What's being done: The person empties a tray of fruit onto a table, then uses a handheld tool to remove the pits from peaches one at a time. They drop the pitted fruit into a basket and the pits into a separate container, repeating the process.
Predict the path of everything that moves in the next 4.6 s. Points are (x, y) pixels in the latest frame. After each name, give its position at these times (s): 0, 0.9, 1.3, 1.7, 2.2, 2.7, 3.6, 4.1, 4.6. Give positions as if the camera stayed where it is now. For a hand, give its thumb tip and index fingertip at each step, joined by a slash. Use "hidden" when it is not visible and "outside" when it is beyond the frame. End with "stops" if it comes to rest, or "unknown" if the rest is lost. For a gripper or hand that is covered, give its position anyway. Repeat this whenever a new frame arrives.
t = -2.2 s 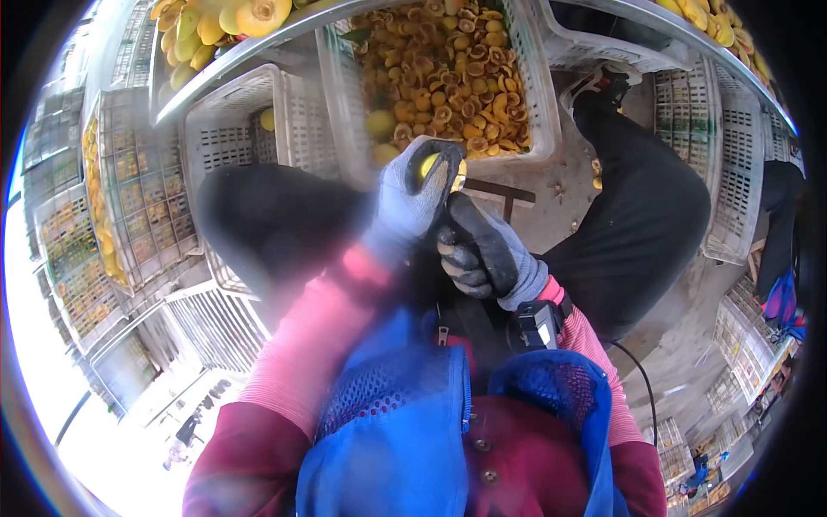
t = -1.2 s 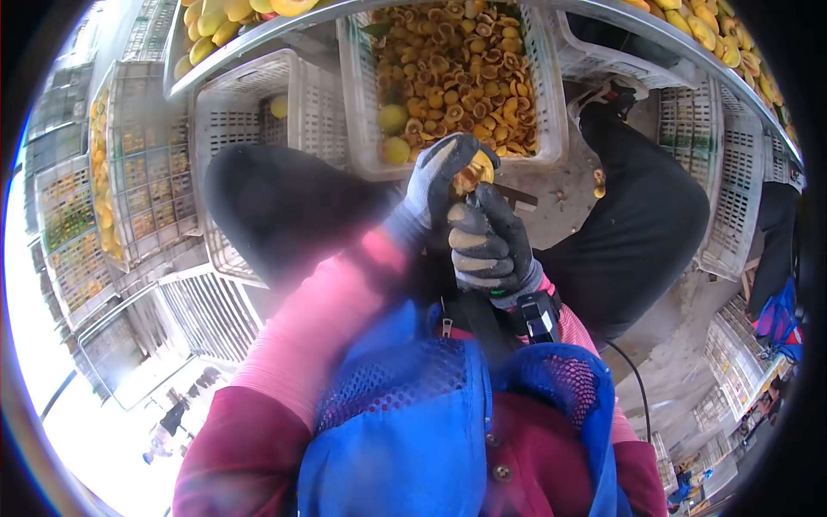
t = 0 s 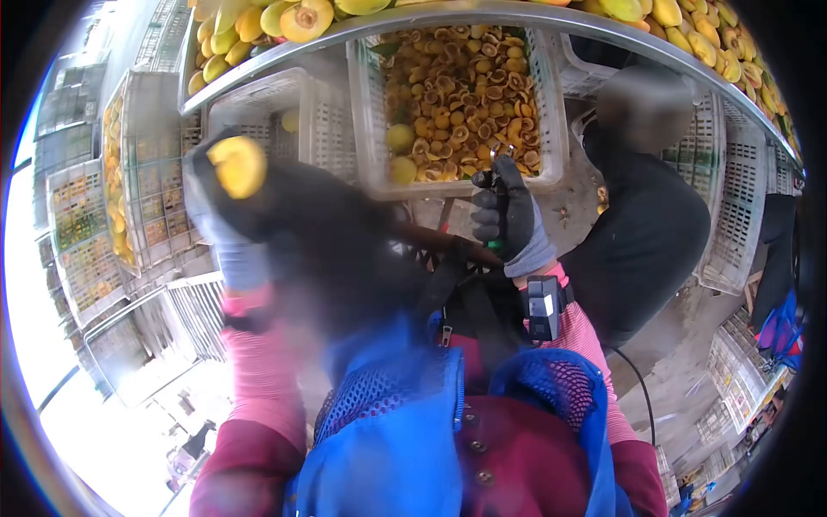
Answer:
black-handled pitting tool: (499, 196) (509, 179) (500, 149) (468, 194) (463, 209) (458, 217) (464, 224) stops
yellow peach half: hidden (456, 107) (470, 162) (463, 167) (452, 190) (449, 188) (459, 187) (458, 195) (457, 185)
left hand: (228, 153)/(230, 137) (449, 129)/(439, 89) (459, 140)/(469, 132) (446, 157)/(449, 147) (454, 206)/(453, 162) (455, 172)/(459, 168) (466, 173)/(475, 176) (465, 176)/(469, 173) (473, 180)/(473, 174)
right hand: (503, 159)/(481, 182) (494, 183)/(499, 154) (487, 170)/(480, 148) (466, 200)/(476, 190) (463, 213)/(455, 210) (459, 216)/(443, 227) (461, 223)/(442, 229) (466, 206)/(454, 240) (474, 205)/(465, 242)

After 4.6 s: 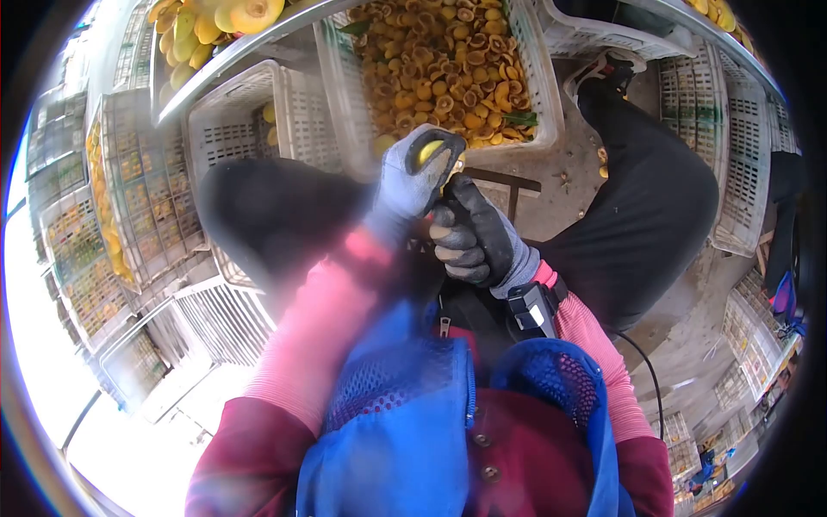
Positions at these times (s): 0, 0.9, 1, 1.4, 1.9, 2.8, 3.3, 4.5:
black-handled pitting tool: (454, 202) (467, 183) (479, 175) (494, 149) (523, 108) (470, 139) (429, 181) (445, 150)
yellow peach half: (439, 156) (355, 139) (250, 131) hidden hidden hidden hidden hidden
yellow peach half: hidden hidden (386, 145) (386, 145) (419, 90) (426, 132) (413, 146) (162, 205)
peach pit: hidden (450, 129) (466, 119) (495, 99) (514, 57) hidden hidden hidden
left hand: (456, 149)/(456, 142) (329, 113)/(346, 114) (244, 113)/(238, 105) (393, 130)/(361, 126) (418, 94)/(414, 79) (412, 124)/(429, 111) (388, 130)/(421, 124) (171, 206)/(144, 193)
right hand: (460, 177)/(453, 218) (477, 135)/(454, 170) (490, 129)/(465, 158) (502, 109)/(482, 135) (527, 77)/(501, 109) (444, 151)/(449, 145) (428, 196)/(440, 169) (437, 120)/(428, 149)

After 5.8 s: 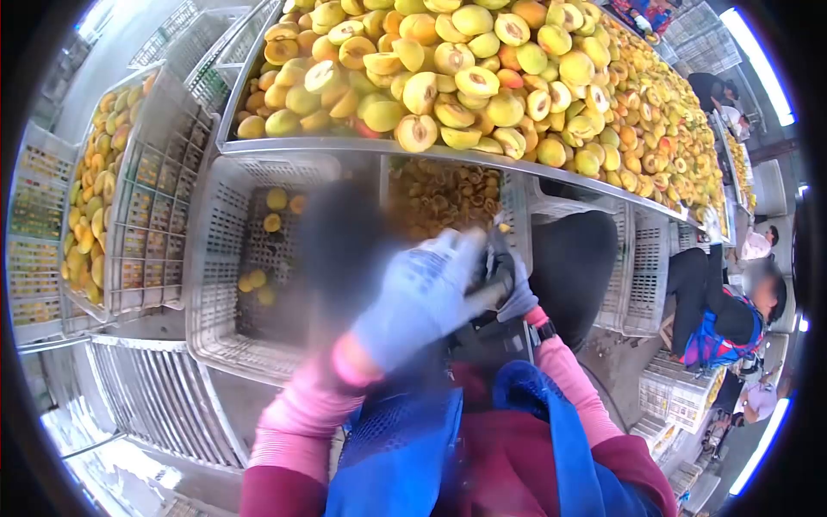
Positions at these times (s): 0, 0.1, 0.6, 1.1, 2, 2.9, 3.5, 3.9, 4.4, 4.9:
black-handled pitting tool: (498, 258) (486, 241) hidden hidden hidden hidden (306, 78) stops
red-blushed peach half: hidden hidden (575, 244) (575, 244) hidden (601, 122) (570, 133) (571, 127) (577, 133) (570, 134)
left hand: (500, 292)/(487, 247) (488, 255)/(475, 216) (280, 76)/(271, 55) (305, 74)/(293, 84) (280, 106)/(267, 105) (286, 89)/(279, 87) (373, 127)/(361, 116) (347, 129)/(346, 125) (336, 118)/(333, 114) (352, 123)/(351, 112)
right hand: (496, 233)/(479, 236) (504, 220)/(485, 214) (625, 272)/(623, 264) (516, 297)/(520, 294) (539, 250)/(542, 242) (597, 129)/(608, 111) (563, 151)/(573, 122) (551, 154)/(567, 126) (563, 159)/(575, 134) (558, 162)/(569, 134)

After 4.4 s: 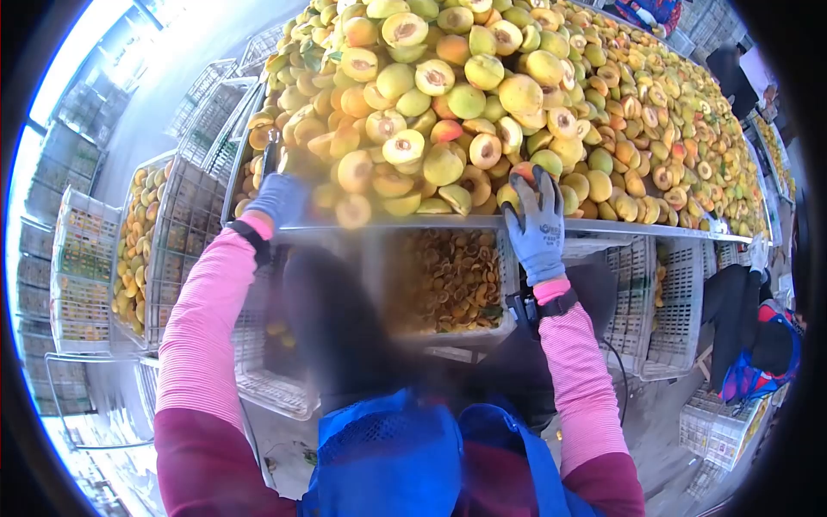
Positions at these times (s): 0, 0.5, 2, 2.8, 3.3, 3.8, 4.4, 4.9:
red-handled loop pitting tool: hidden (326, 235) (277, 245) (298, 253) (447, 337) (464, 322) (473, 302) (455, 285)
large orange-yellow peach half: hidden hidden hidden hidden hidden hidden (327, 194) (421, 281)
left hand: (300, 199)/(300, 195) (305, 206)/(306, 196) (286, 204)/(285, 197) (283, 205)/(278, 191) (432, 253)/(429, 230) (443, 293)/(449, 281) (331, 204)/(321, 178) (423, 277)/(418, 269)
right hand: (511, 208)/(518, 177) (505, 213)/(509, 180) outside outside (474, 342)/(493, 313) (470, 347)/(454, 332) (468, 292)/(462, 290) (438, 294)/(445, 284)

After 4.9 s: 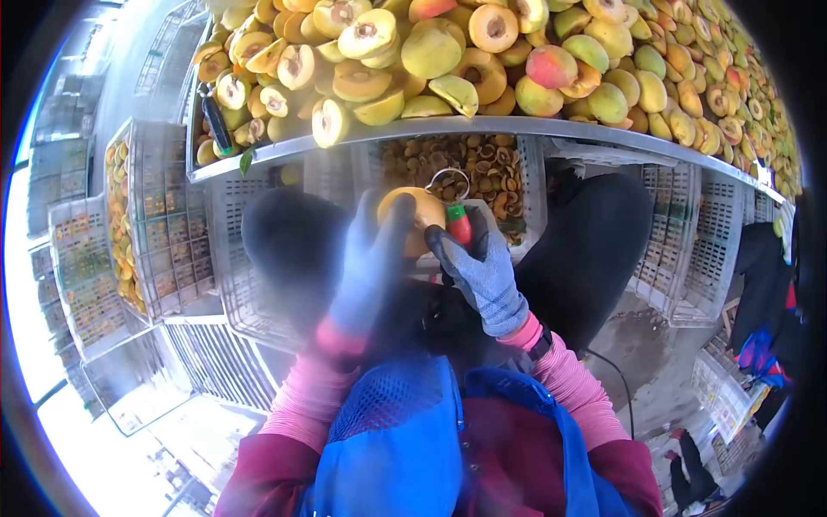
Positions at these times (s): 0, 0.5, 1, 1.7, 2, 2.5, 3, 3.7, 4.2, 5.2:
red-handled loop pitting tool: (457, 222) (429, 226) (490, 215) (453, 266) (441, 281) (426, 301) (442, 295) (477, 283) (437, 308) (428, 296)
large orange-yellow peach half: (411, 217) (386, 238) (405, 213) (433, 177) (427, 169) (376, 255) (438, 370) (364, 335) (414, 272) (408, 265)
left hand: (412, 212)/(406, 199) (382, 244)/(386, 235) (453, 212)/(469, 224) (429, 199)/(424, 151) (419, 190)/(417, 146) (392, 274)/(364, 233) (448, 384)/(436, 352) (360, 345)/(363, 313) (411, 284)/(398, 251) (409, 273)/(393, 253)
right hand: (434, 237)/(444, 220) (414, 238)/(416, 227) (474, 210)/(469, 213) (429, 314)/(423, 312) (423, 329)/(417, 323) (428, 314)/(423, 301) (448, 278)/(450, 261) (457, 281)/(460, 270) (432, 318)/(436, 299) (419, 303)/(424, 283)

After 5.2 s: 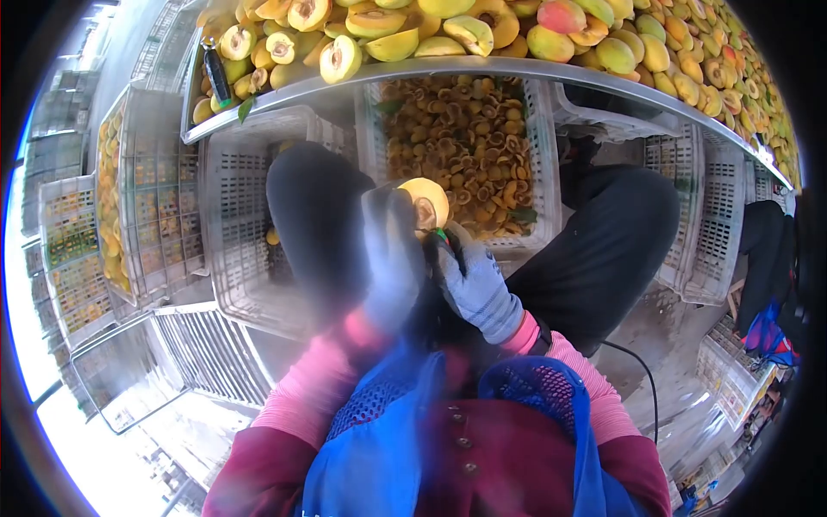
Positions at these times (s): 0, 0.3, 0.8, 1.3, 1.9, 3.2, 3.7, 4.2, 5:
red-handled loop pitting tool: (445, 243) (447, 240) (460, 254) (473, 246) (476, 191) (453, 244) (463, 270) (465, 239) (474, 201)
large orange-yellow peach half: (423, 206) (431, 208) (446, 204) (253, 205) hidden hidden hidden hidden hidden
yellow-green peach half: (340, 59) (340, 59) (340, 59) (340, 59) (398, 155) (434, 204) (447, 213) (243, 167) hidden
left hand: (423, 215)/(405, 191) (430, 206)/(423, 178) (420, 176)/(444, 180) (260, 187)/(247, 179) (384, 178)/(391, 112) (409, 176)/(431, 180) (442, 189)/(447, 180) (258, 146)/(233, 138) (407, 63)/(360, 42)
right hand: (434, 250)/(439, 231) (439, 243)/(435, 240) (464, 228)/(455, 262) (478, 219)/(465, 238) (476, 165)/(453, 184) (443, 247)/(454, 233) (465, 240)/(445, 274) (469, 211)/(457, 240) (486, 168)/(450, 186)

